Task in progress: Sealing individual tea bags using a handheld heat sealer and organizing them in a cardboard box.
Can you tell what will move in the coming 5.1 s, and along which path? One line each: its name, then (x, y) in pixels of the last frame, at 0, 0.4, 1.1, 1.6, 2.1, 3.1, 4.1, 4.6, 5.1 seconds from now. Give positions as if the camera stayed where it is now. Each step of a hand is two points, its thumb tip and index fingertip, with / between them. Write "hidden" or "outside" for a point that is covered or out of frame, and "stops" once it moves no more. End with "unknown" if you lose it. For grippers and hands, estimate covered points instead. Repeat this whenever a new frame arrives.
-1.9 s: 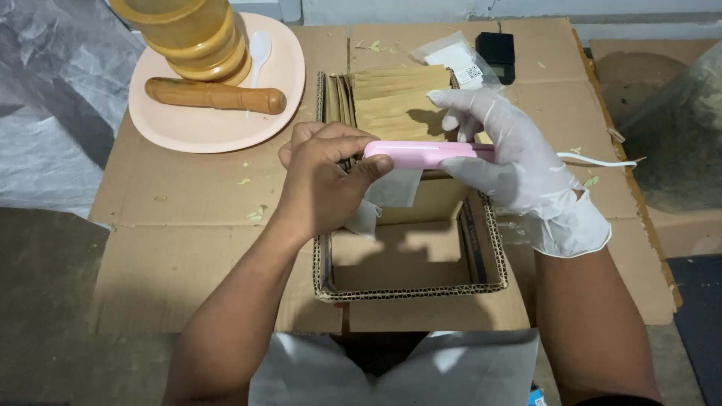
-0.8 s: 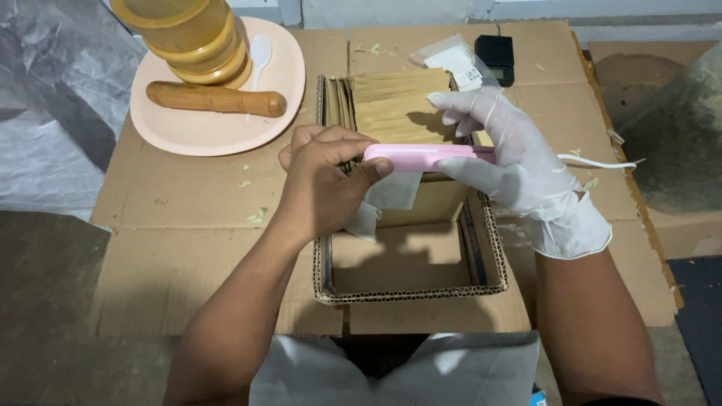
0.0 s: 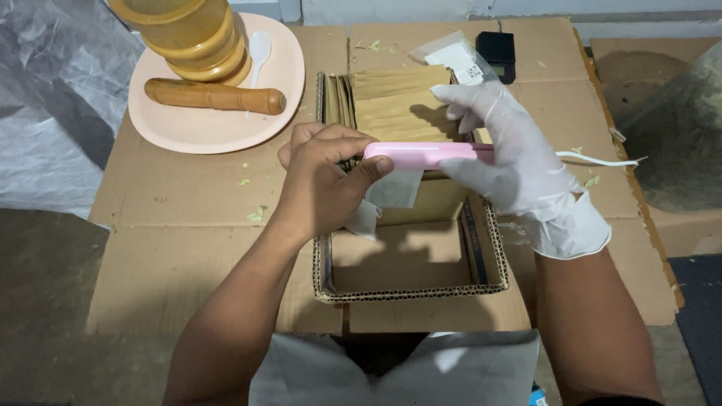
pink handheld heat sealer: (440, 153) (440, 153) (434, 153) (435, 153) (434, 154) (435, 153) (441, 158) (447, 163) (477, 161)
white tea bag: (395, 186) (395, 187) (395, 186) (396, 186) (396, 186) (395, 187) (407, 191) (408, 208) (408, 208)
left hand: (394, 162)/(388, 154) (393, 161)/(389, 154) (395, 161)/(389, 152) (395, 160)/(389, 152) (394, 159)/(389, 153) (395, 160)/(392, 151) (405, 180)/(398, 156) (409, 188)/(394, 142) (416, 184)/(405, 112)
right hand: (452, 166)/(437, 96) (447, 169)/(437, 94) (444, 159)/(437, 94) (448, 163)/(436, 98) (444, 158)/(437, 96) (430, 168)/(424, 138) (453, 168)/(430, 149) (437, 180)/(433, 142) (472, 187)/(455, 132)

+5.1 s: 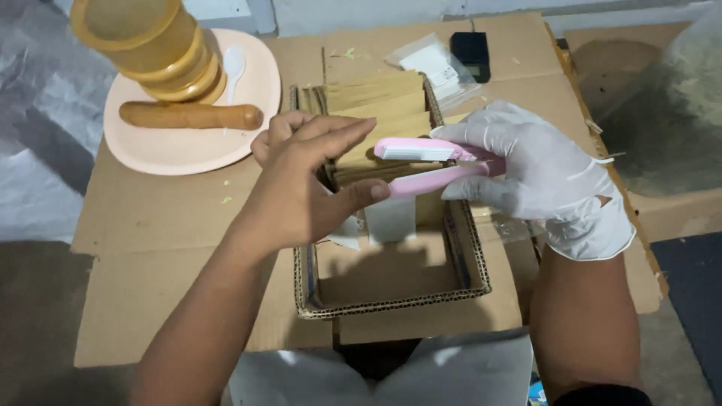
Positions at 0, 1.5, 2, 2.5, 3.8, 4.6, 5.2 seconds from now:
pink handheld heat sealer: (451, 167) (548, 114) (521, 111) (558, 145) stops
brown kraft paper pouch: hidden (467, 168) (467, 168) (473, 164) (499, 89) (397, 154) (376, 157)
left hand: (391, 195)/(377, 122) (518, 127)/(504, 102) (503, 117)/(478, 112) (474, 150)/(453, 114) (486, 84)/(470, 52) (403, 182)/(390, 117) (373, 173)/(368, 142)
right hand: (450, 192)/(430, 137) (524, 141)/(556, 139) (510, 111)/(527, 103) (497, 140)/(504, 139) (519, 97)/(536, 64) (422, 146)/(431, 83) (408, 150)/(416, 106)

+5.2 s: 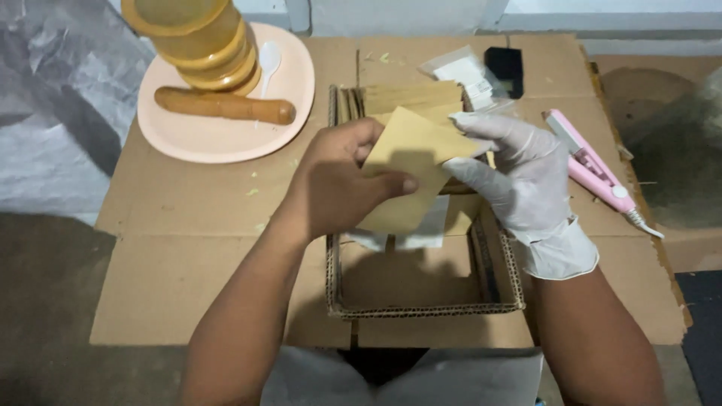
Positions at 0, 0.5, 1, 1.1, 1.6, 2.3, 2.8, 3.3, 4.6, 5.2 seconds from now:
brown kraft paper pouch: (414, 167) (417, 185) (418, 198) (418, 203) (420, 210) (428, 165) (417, 193) (412, 214) (420, 141) (420, 151)
left hand: (416, 183)/(411, 152) (427, 185)/(419, 173) (429, 190)/(424, 174) (432, 193)/(425, 180) (436, 201)/(425, 190) (408, 202)/(408, 176) (423, 177)/(401, 188) (433, 181)/(410, 199) (414, 150)/(408, 143) (418, 154)/(415, 131)
right hand: (450, 163)/(463, 121) (450, 173)/(461, 132) (449, 184)/(455, 145) (450, 183)/(455, 149) (446, 188)/(449, 156) (468, 156)/(477, 121) (451, 183)/(458, 139) (444, 188)/(448, 154) (441, 137)/(450, 103) (446, 139)/(462, 97)

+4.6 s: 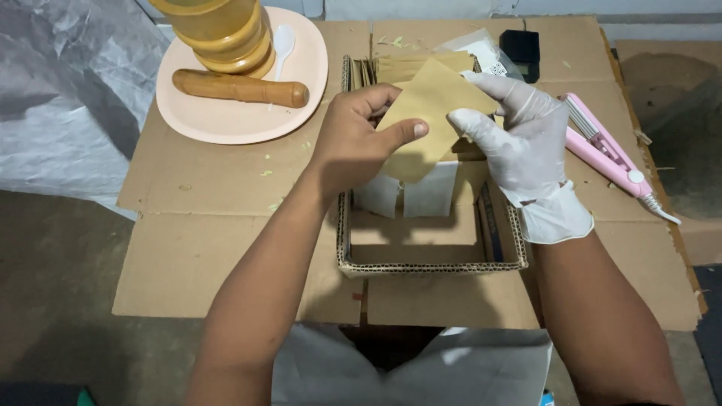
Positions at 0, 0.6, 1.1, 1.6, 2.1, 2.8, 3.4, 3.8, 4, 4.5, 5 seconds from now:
brown kraft paper pouch: (432, 118) (431, 129) (421, 151) (413, 161) (427, 144) (426, 163) (437, 151) (441, 121) (447, 114) (444, 119) (447, 121)
left hand: (426, 125)/(420, 119) (430, 129)/(428, 106) (427, 148)/(429, 119) (429, 149)/(434, 122) (450, 167)/(428, 85) (437, 152)/(437, 124) (444, 161)/(448, 123) (433, 174)/(434, 74) (428, 176)/(422, 60) (420, 148)/(418, 67) (423, 165)/(419, 68)
right hand: (454, 111)/(463, 78) (458, 114)/(476, 72) (441, 140)/(453, 89) (444, 140)/(456, 94) (449, 133)/(468, 96) (441, 141)/(457, 123) (450, 160)/(453, 149) (476, 107)/(479, 117) (484, 100)/(482, 105) (462, 131)/(455, 124) (451, 144)/(445, 132)

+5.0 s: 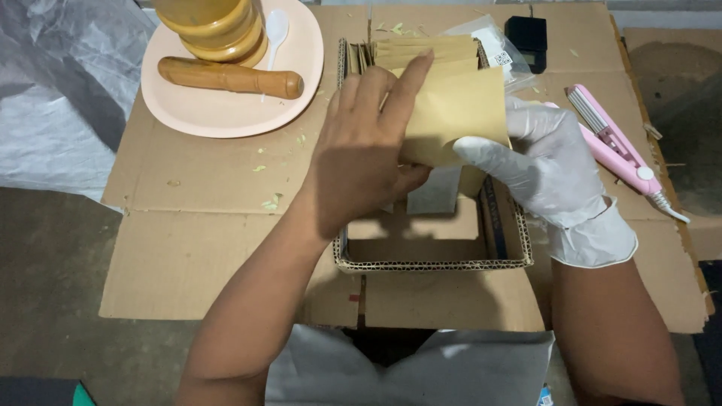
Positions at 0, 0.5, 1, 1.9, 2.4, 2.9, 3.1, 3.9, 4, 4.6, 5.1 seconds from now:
brown kraft paper pouch: (451, 116) (452, 122) (445, 122) (444, 118) (453, 106) (432, 177) (453, 135) (430, 150) (431, 150) (430, 154) (432, 159)
left hand: (425, 162)/(422, 58) (425, 155)/(423, 65) (447, 182)/(438, 69) (452, 173)/(432, 70) (463, 194)/(422, 52) (423, 162)/(424, 48) (434, 176)/(434, 62) (462, 203)/(431, 91) (465, 209)/(423, 95) (459, 200)/(409, 134) (455, 176)/(411, 146)
right hand: (456, 142)/(450, 128) (462, 144)/(454, 136) (452, 153)/(440, 154) (456, 142)/(462, 126) (472, 122)/(470, 122) (453, 168)/(483, 179) (487, 134)/(490, 149) (447, 149)/(464, 169) (442, 151)/(457, 170) (442, 181)/(453, 174) (476, 130)/(454, 134)

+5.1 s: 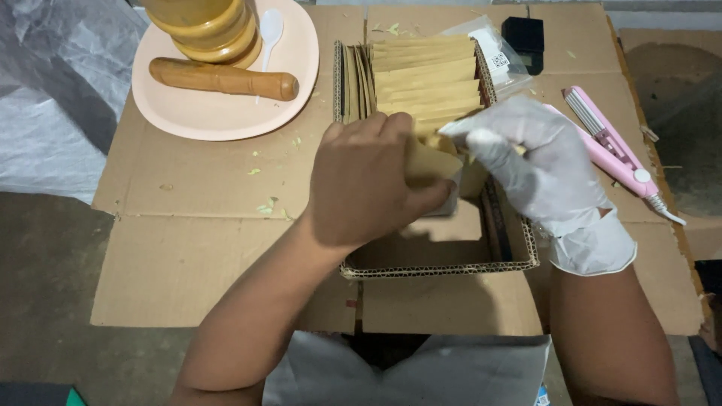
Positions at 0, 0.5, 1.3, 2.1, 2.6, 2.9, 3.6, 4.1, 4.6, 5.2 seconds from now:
white tea bag: (447, 203) (447, 203) (453, 138) (507, 104) (494, 104) (485, 105) (469, 113) (460, 104) (462, 100) (456, 129)
left hand: (452, 181)/(407, 151) (461, 182)/(415, 148) (456, 181)/(413, 144) (465, 184)/(411, 134) (467, 191)/(413, 129) (470, 193)/(415, 130) (465, 194)/(414, 130) (462, 191)/(411, 130) (464, 186)/(409, 118) (474, 190)/(414, 117)
right hand: (474, 136)/(452, 139) (459, 185)/(461, 151) (462, 141)/(478, 138) (509, 93)/(548, 80) (504, 108)/(537, 76) (490, 116)/(525, 79) (462, 137)/(492, 83) (453, 140)/(475, 108) (450, 138)/(454, 123) (455, 148)/(467, 92)

